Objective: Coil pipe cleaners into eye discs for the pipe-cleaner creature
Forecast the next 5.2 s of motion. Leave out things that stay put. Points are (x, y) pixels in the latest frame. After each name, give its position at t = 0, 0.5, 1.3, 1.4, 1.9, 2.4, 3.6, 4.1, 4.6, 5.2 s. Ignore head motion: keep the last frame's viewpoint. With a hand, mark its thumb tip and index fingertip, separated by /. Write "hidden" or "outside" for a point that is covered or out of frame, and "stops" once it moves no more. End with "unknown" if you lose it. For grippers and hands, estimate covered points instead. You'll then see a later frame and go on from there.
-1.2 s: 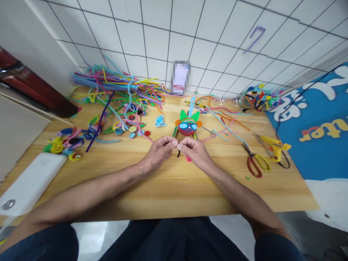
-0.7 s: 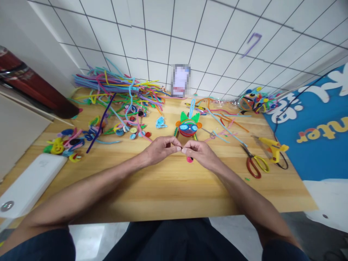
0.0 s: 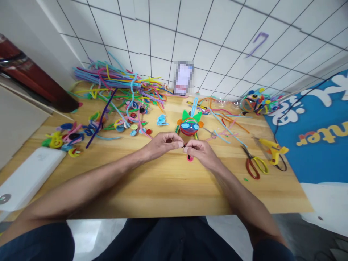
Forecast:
short black pipe cleaner: (184, 146) (181, 151) (181, 147) (183, 146) (182, 144) (182, 145) (183, 143) (184, 146) (187, 153) (187, 151)
left hand: (185, 144)/(182, 146) (183, 142)/(179, 146) (184, 143)/(180, 147) (185, 146)/(181, 148) (184, 146)/(182, 145) (184, 147)/(183, 147) (183, 143)/(180, 144) (184, 146)/(180, 146) (187, 156)/(184, 156) (190, 159)/(184, 158)
right hand: (184, 149)/(187, 153) (180, 148)/(184, 154) (183, 149)/(186, 155) (185, 149)/(187, 154) (186, 147)/(186, 151) (188, 148)/(187, 153) (187, 147)/(186, 151) (189, 145)/(186, 145) (191, 146)/(187, 149) (253, 158)/(253, 156)

